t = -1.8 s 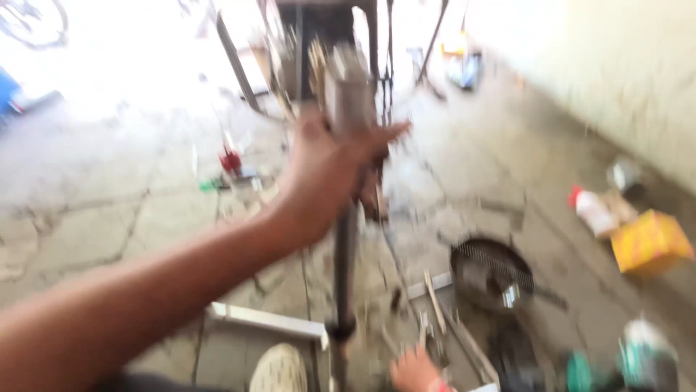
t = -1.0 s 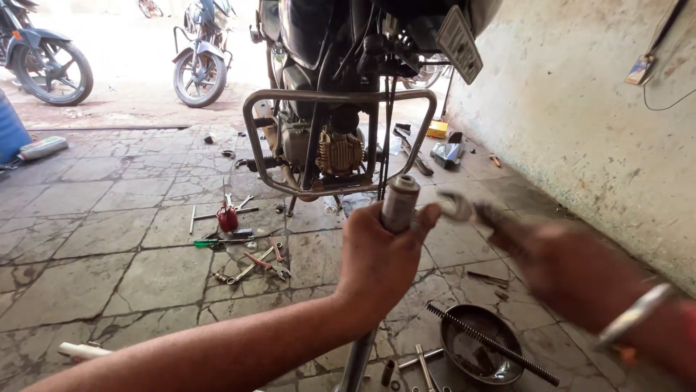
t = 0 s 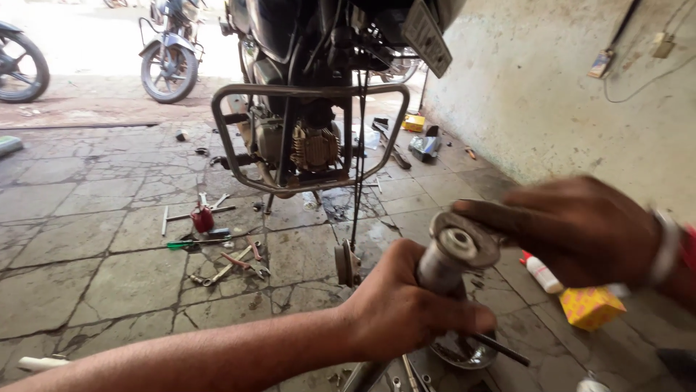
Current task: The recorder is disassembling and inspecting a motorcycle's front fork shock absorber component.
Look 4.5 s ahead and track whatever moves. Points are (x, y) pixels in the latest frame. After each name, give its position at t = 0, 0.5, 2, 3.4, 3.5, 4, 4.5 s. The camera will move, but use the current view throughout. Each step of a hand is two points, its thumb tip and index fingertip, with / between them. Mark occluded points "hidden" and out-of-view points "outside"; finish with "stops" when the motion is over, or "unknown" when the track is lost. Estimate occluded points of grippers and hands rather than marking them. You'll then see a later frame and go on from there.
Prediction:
metal front fork tube: (391, 346) (407, 333) (389, 316) (390, 338) (393, 341) (346, 327) (371, 310)
large open-ended steel spanner: (500, 231) (475, 137) (389, 226) (490, 191) (468, 164) (373, 214) (488, 181)
left hand: (483, 308)/(451, 314) (517, 306)/(482, 297) (469, 271)/(480, 259) (487, 289)/(463, 282) (496, 293)/(470, 281) (411, 188)/(420, 205) (443, 238)/(438, 249)
right hand: (504, 241)/(459, 196) (509, 140)/(526, 125) (441, 252)/(453, 221) (479, 190)/(435, 163) (448, 183)/(405, 166) (365, 210)/(322, 197) (544, 210)/(510, 164)

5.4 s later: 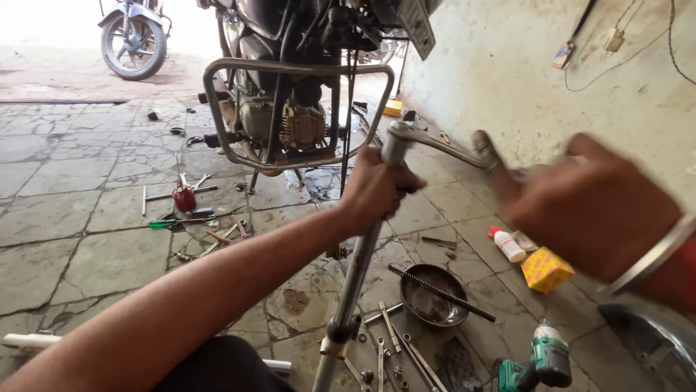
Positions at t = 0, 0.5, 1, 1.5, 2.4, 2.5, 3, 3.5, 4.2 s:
metal front fork tube: (361, 261) (426, 297) (370, 249) (378, 294) (381, 288) (383, 287) (397, 258) (388, 262) (388, 264)
large open-ended steel spanner: (462, 155) (452, 173) (493, 162) outside (398, 362) (398, 362) hidden hidden hidden
left hand: (419, 177)/(410, 188) (533, 270)/(517, 273) (435, 147)/(423, 167) (461, 185)/(444, 201) (459, 178)/(439, 206) (457, 173)/(436, 202) (460, 210)/(432, 210) (447, 185)/(423, 198) (451, 194)/(427, 202)
right hand: (513, 190)/(488, 143) (401, 111)/(428, 106) (532, 208)/(551, 199) outside (443, 152)/(447, 142) (438, 149)/(437, 140) (457, 158)/(440, 140) (416, 141)/(424, 139) (426, 147)/(427, 139)

